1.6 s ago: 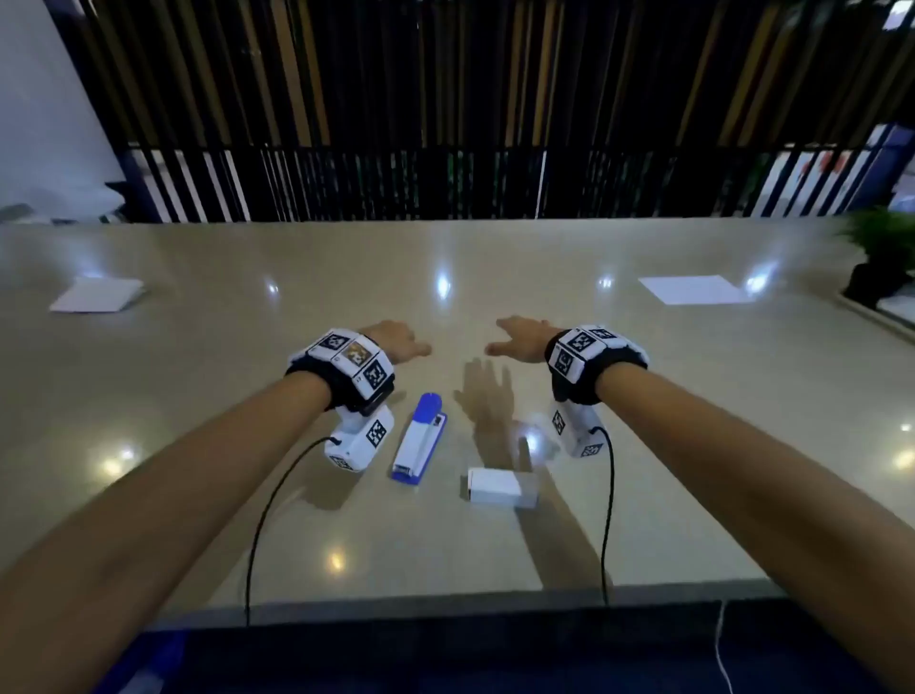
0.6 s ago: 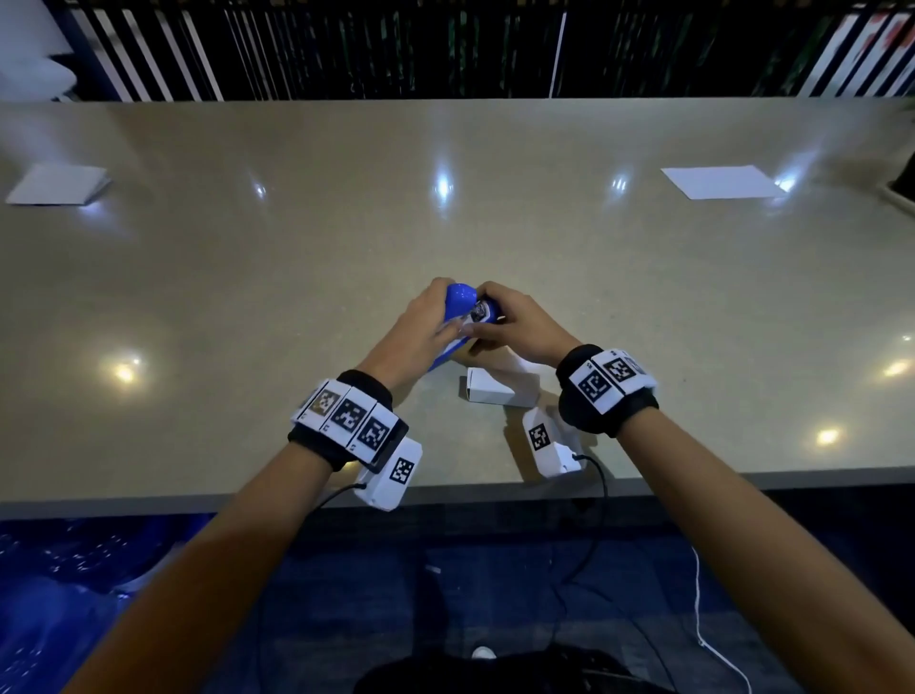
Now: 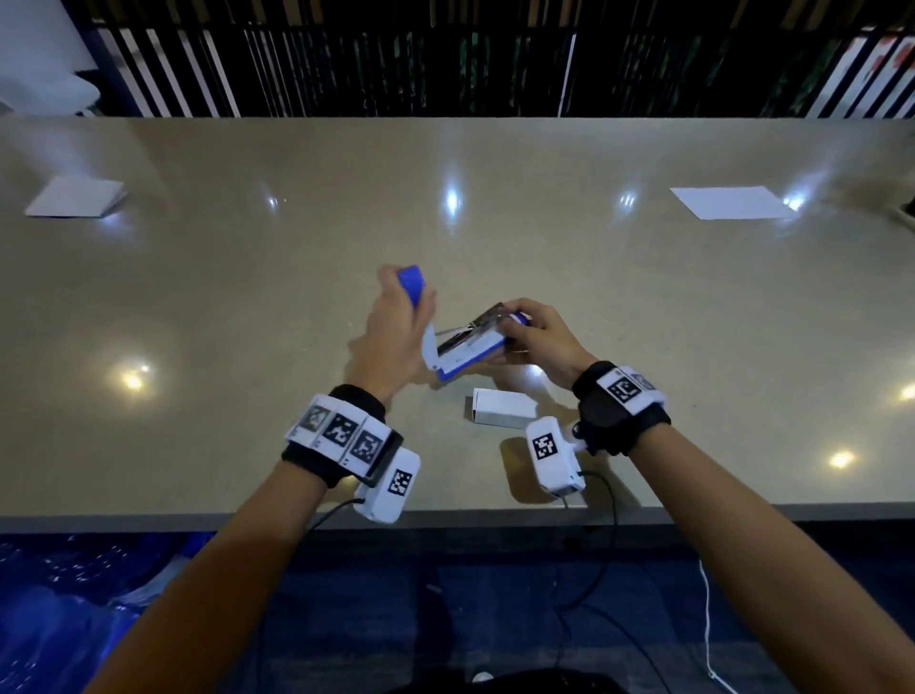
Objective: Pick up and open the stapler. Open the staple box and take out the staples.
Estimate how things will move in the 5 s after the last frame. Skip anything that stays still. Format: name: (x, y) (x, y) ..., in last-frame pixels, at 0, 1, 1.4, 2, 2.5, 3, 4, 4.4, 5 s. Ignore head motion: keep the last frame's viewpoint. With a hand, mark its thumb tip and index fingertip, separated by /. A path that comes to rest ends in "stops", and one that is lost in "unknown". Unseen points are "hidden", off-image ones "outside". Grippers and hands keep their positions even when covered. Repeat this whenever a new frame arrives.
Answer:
blue and white stapler: (455, 343) (439, 362) (399, 384) (398, 390) (399, 401) stops
small white staple box: (503, 408) (503, 408) (503, 408) (503, 407) (468, 349) (473, 336) (474, 331) (469, 330) (469, 324)
left hand: (434, 283)/(421, 280) (422, 429)/(462, 326) (407, 435)/(415, 333) (411, 434)/(408, 345) (463, 362)/(466, 331) (434, 319)/(442, 318) (469, 328)/(473, 310) (467, 317)/(471, 293) (462, 318)/(467, 310)
right hand: (499, 324)/(493, 318) (479, 284)/(497, 280) (460, 341)/(469, 332) (512, 428)/(509, 398) (472, 380)/(471, 350) (476, 366)/(481, 331) (467, 356)/(471, 326) (461, 355)/(461, 322) (464, 342)/(467, 314)

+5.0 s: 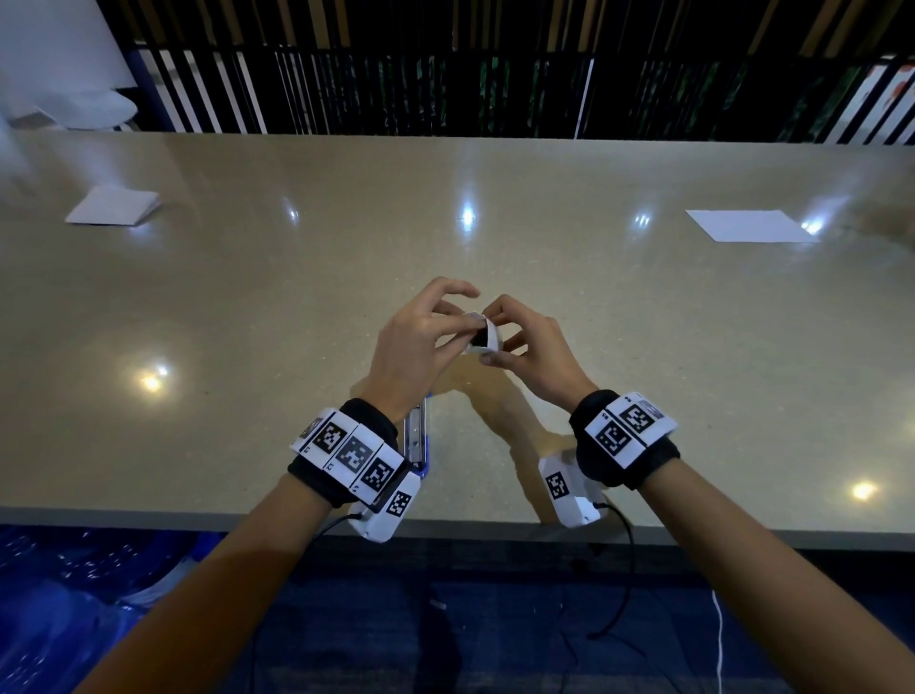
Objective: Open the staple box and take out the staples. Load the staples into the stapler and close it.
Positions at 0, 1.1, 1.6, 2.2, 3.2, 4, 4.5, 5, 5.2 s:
small white staple box: (485, 338) (474, 292) (478, 292) (494, 290) (491, 294) (495, 316) (486, 323) stops
left hand: (479, 331)/(484, 324) (450, 302)/(454, 287) (446, 301)/(450, 288) (455, 307)/(454, 299) (456, 312)/(450, 299) (451, 307)/(450, 309) (435, 281)/(440, 285) (408, 275)/(430, 275) (454, 285)/(450, 293)
right hand: (479, 355)/(483, 328) (489, 306)/(478, 276) (486, 310)/(479, 278) (506, 307)/(495, 278) (508, 307)/(496, 278) (497, 337)/(499, 309) (481, 352)/(499, 318) (482, 349)/(486, 302) (482, 347)/(487, 301)

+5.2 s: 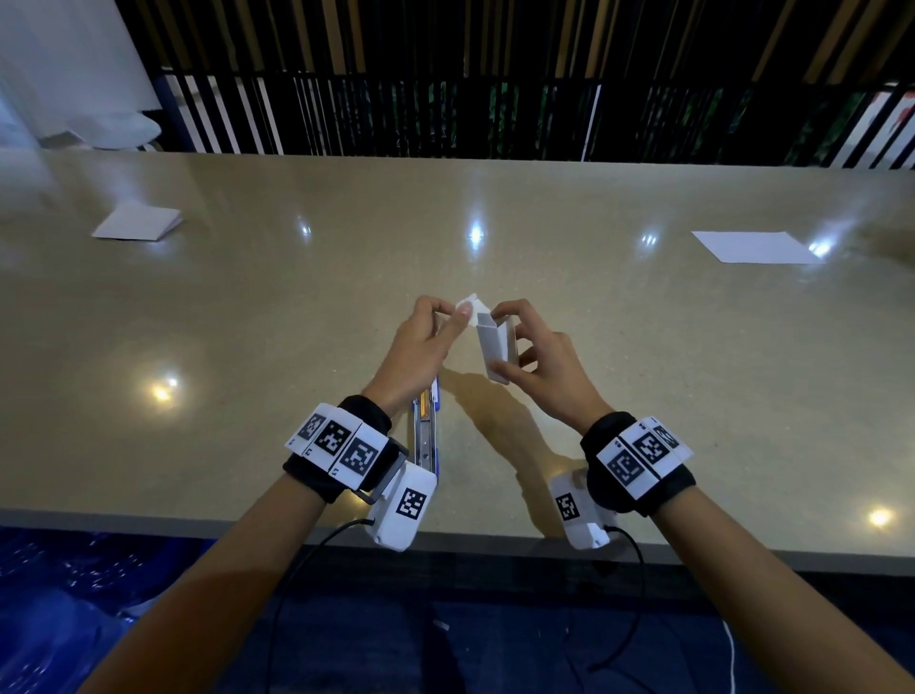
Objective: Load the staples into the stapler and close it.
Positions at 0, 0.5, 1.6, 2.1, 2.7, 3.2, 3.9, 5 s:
small white staple box: (495, 343) (494, 349) (497, 349) (492, 347) (510, 350) (544, 417) stops
silver strip of staples: (459, 322) (454, 327) hidden (448, 331) (431, 329) (438, 346) (437, 333) (422, 346)
left hand: (464, 302)/(460, 311) (485, 317)/(480, 310) (480, 313)/(485, 323) (475, 317)/(484, 307) (455, 314)/(461, 319) (424, 322)/(426, 316) (430, 368)/(423, 347) (437, 408)/(422, 381)
right hand: (490, 363)/(496, 319) (484, 368)/(490, 323) (489, 367)/(492, 314) (488, 366)/(494, 312) (498, 367)/(507, 323) (478, 351)/(482, 335) (439, 342)/(428, 322) (426, 336)/(423, 329)

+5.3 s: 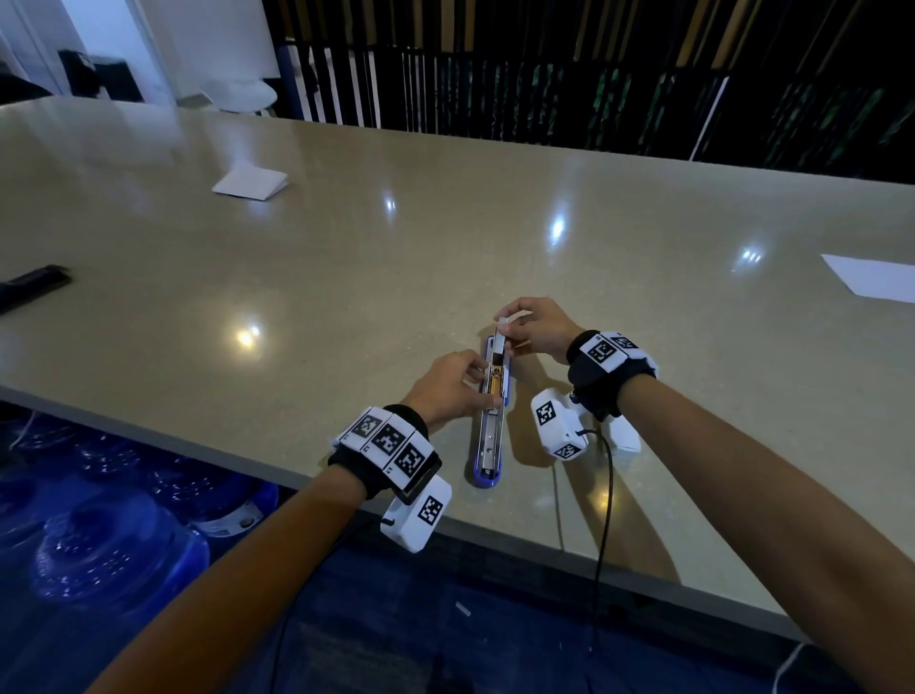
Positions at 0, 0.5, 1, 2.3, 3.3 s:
blue and white stapler: (492, 408) (492, 409) (492, 408) (501, 362) (508, 358)
left hand: (505, 402)/(492, 369) (504, 402)/(492, 370) (503, 401)/(491, 370) (507, 359)/(503, 319) (505, 362)/(507, 328)
right hand: (500, 327)/(497, 321) (500, 332)/(497, 325) (497, 345)/(500, 322) (550, 294)/(538, 313) (604, 415)/(614, 392)

